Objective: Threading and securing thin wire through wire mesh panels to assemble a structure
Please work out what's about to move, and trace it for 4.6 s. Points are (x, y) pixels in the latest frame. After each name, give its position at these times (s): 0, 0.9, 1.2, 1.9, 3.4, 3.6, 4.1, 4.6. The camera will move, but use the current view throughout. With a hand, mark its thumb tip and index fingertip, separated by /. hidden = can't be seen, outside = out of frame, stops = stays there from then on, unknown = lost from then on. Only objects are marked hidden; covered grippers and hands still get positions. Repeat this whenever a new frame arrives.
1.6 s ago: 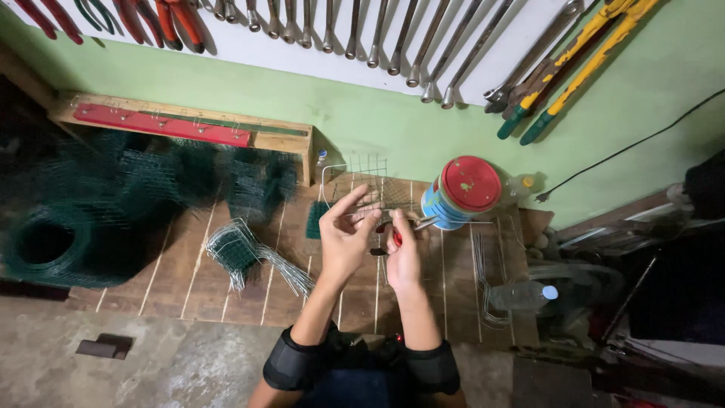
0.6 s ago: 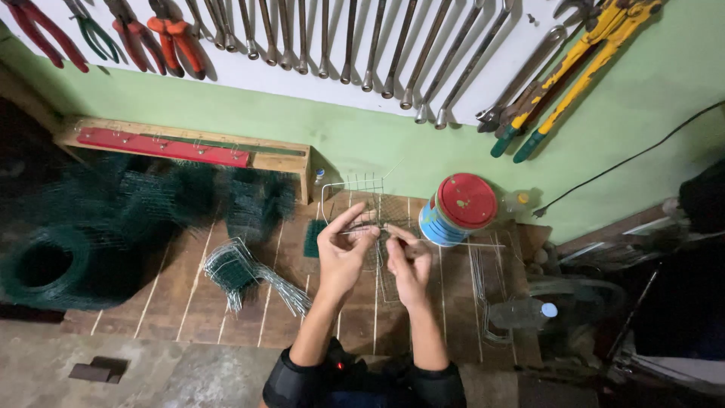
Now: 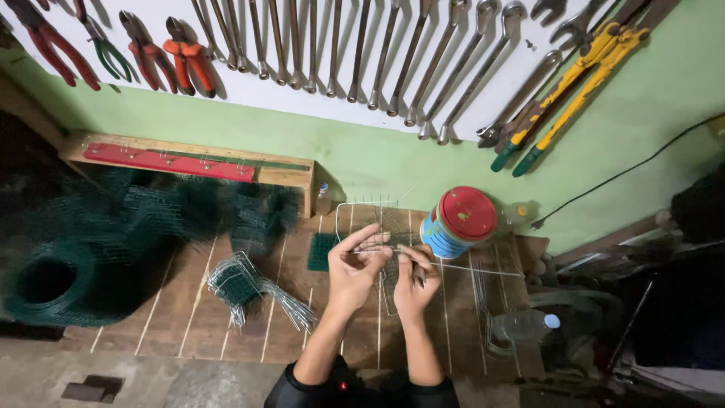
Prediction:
small wire mesh panel with bent wire frame: (369, 222) (341, 220) (314, 214) (314, 216) (316, 216) (316, 211) (321, 213) (332, 221)
red-handled pliers: (417, 271) (390, 259) (352, 267) (341, 260) (348, 242) (351, 235) (357, 234) (370, 248)
left hand: (387, 254)/(378, 227) (354, 244)/(348, 224) (328, 237)/(321, 218) (325, 240)/(320, 221) (326, 249)/(325, 221) (327, 245)/(325, 218) (329, 245)/(330, 219) (343, 248)/(339, 227)
right hand: (402, 256)/(403, 249) (375, 242)/(374, 245) (368, 255)/(347, 248) (350, 245)/(333, 256) (331, 247)/(350, 235) (334, 245)/(349, 234) (336, 241)/(355, 231) (365, 246)/(363, 249)

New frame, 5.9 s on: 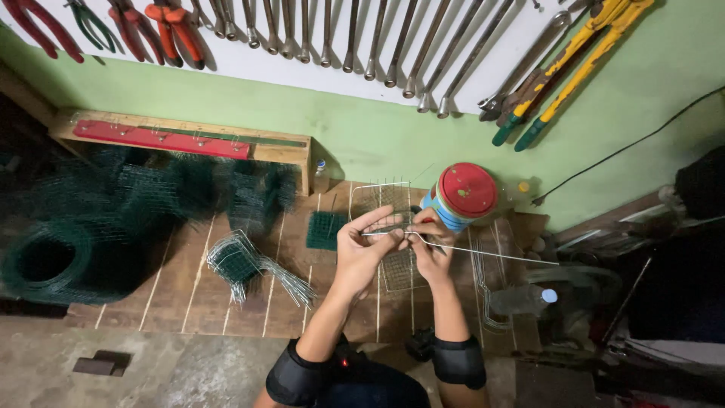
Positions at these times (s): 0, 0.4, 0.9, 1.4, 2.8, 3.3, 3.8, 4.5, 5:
small wire mesh panel with bent wire frame: (383, 207) (380, 207) (389, 203) (409, 207) (397, 205) (383, 198) (378, 199) (350, 186) (334, 187)
red-handled pliers: (421, 230) (419, 224) (425, 229) (447, 219) (435, 222) (423, 223) (415, 232) (386, 233) (362, 227)
left hand: (396, 233)/(391, 208) (394, 238)/(388, 210) (405, 233)/(400, 208) (418, 233)/(415, 215) (409, 230)/(407, 211) (405, 226)/(400, 211) (393, 225)/(385, 196) (345, 221)/(341, 188) (325, 211)/(321, 191)
right hand: (408, 233)/(411, 230) (405, 235)/(413, 232) (416, 233)/(416, 229) (435, 234)/(438, 215) (421, 225)/(430, 218) (416, 220)/(420, 213) (411, 231)/(408, 225) (385, 217)/(378, 215) (362, 212)/(356, 216)

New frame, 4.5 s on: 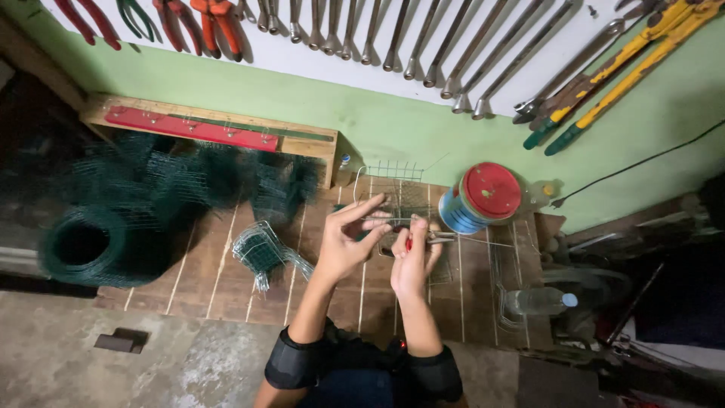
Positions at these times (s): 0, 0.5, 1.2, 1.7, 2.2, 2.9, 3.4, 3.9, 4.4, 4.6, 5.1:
small wire mesh panel with bent wire frame: (390, 192) (371, 190) (358, 188) (360, 182) (362, 190) (365, 195) (375, 201) (367, 192) (363, 195) (377, 203) (384, 212)
red-handled pliers: (421, 239) (396, 231) (367, 226) (367, 228) (367, 230) (389, 214) (397, 211) (387, 220) (380, 230) (394, 220) (400, 218)
left hand: (385, 227)/(383, 194) (364, 215)/(360, 195) (354, 214)/(351, 200) (361, 212)/(358, 193) (360, 212)/(359, 199) (362, 222)/(364, 202) (362, 224)/(370, 207) (369, 225)/(370, 208) (361, 226)/(360, 204) (361, 227)/(368, 211) (366, 232)/(376, 217)
right hand: (421, 223)/(414, 221) (398, 216)/(390, 219) (365, 220)/(361, 217) (372, 218)/(363, 215) (372, 217)/(354, 224) (371, 220)/(384, 209) (372, 231)/(389, 209) (372, 224)/(377, 215) (369, 227)/(376, 220) (371, 235)/(386, 216) (379, 242)/(392, 217)

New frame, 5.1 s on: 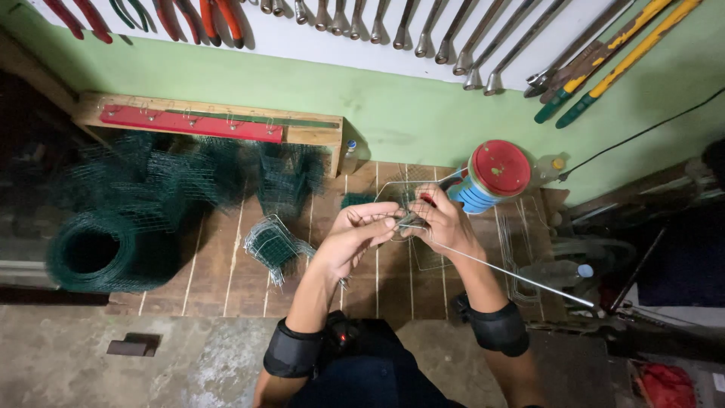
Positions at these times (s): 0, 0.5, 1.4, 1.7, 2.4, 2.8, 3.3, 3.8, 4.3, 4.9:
small wire mesh panel with bent wire frame: (404, 201) (400, 190) (407, 176) (419, 179) (444, 205) (444, 184) (448, 187) (441, 191) (438, 197) (425, 193)
red-handled pliers: (420, 206) (421, 210) (432, 220) (451, 224) (477, 217) (480, 215) (475, 216) (476, 222) (477, 216) (461, 212)
left hand: (389, 222)/(397, 207) (399, 222)/(400, 205) (414, 211)/(411, 192) (422, 210)/(421, 193) (416, 203)/(412, 187) (424, 203)/(412, 182) (440, 218)/(415, 178) (435, 217)/(419, 211) (418, 225)/(420, 215) (421, 218)/(421, 208)
right hand: (400, 232)/(412, 206) (403, 224)/(419, 207) (426, 222)/(426, 216) (431, 211)/(429, 207) (461, 215)/(461, 218) (464, 207)/(477, 207) (465, 206)/(464, 217) (463, 210)/(463, 220) (457, 210)/(460, 219) (444, 205)/(446, 207)

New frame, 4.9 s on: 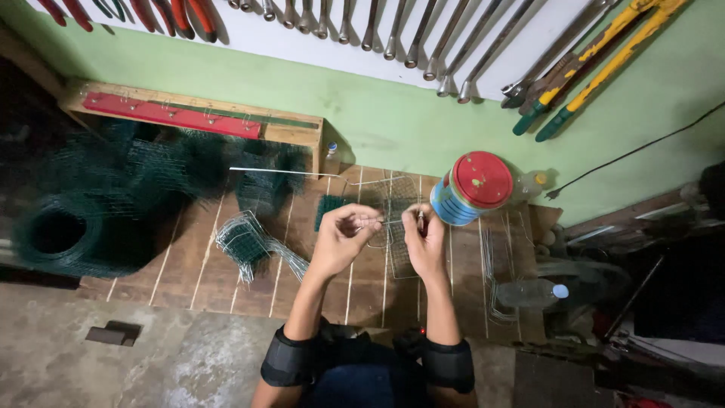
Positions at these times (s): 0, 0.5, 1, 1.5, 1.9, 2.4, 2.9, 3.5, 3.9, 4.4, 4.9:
small wire mesh panel with bent wire frame: (385, 201) (368, 183) (352, 176) (351, 182) (348, 176) (349, 195) (341, 186) (348, 197) (350, 189) (358, 194) (356, 191)
red-handled pliers: (421, 222) (375, 233) (356, 221) (347, 221) (345, 222) (343, 235) (340, 232) (343, 234) (360, 215) (369, 211) (363, 224)
left hand: (378, 226)/(379, 216) (359, 210)/(356, 194) (342, 204)/(341, 189) (334, 199)/(336, 190) (336, 205)/(335, 188) (325, 213)/(331, 202) (332, 212)/(331, 198) (330, 214)/(334, 205) (336, 218)/(337, 197) (340, 222)/(346, 203) (340, 221)/(340, 204)
right hand: (405, 215)/(406, 217) (373, 225)/(372, 211) (359, 213)/(353, 210) (351, 208)/(343, 218) (349, 210)/(339, 219) (351, 213)/(339, 238) (350, 215)/(336, 234) (352, 213)/(339, 236) (350, 219)/(359, 208) (347, 225)/(365, 210) (350, 220)/(358, 216)

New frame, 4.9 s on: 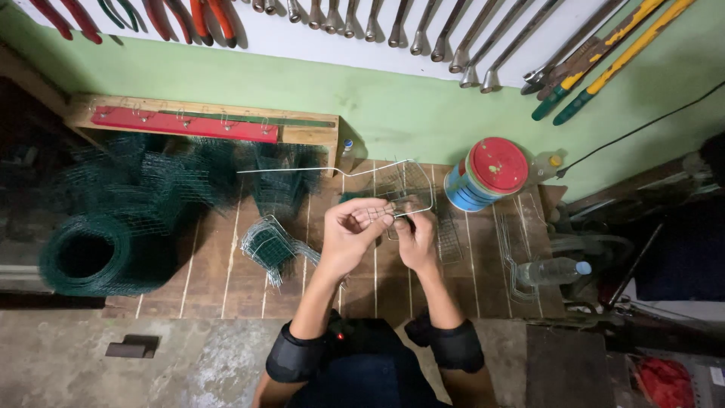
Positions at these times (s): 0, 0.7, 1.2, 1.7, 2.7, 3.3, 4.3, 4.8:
small wire mesh panel with bent wire frame: (399, 189) (396, 191) (404, 204) (402, 204) (409, 203) (429, 197) (449, 205) (449, 210)
red-handled pliers: (406, 221) (401, 231) (416, 214) (415, 218) (439, 228) (455, 225) (469, 233) (470, 238)
left hand: (386, 220)/(385, 203) (385, 221)/(385, 202) (389, 232)/(394, 211) (387, 234)/(389, 215) (401, 231)/(403, 213) (408, 234)/(414, 200) (431, 232)/(433, 208) (423, 232)/(424, 215)
right hand: (395, 219)/(398, 213) (395, 223)/(389, 225) (393, 238)/(407, 216) (390, 239)/(406, 221) (436, 222)/(428, 220) (445, 211)/(441, 224) (460, 221)/(454, 229) (459, 226)/(455, 239)

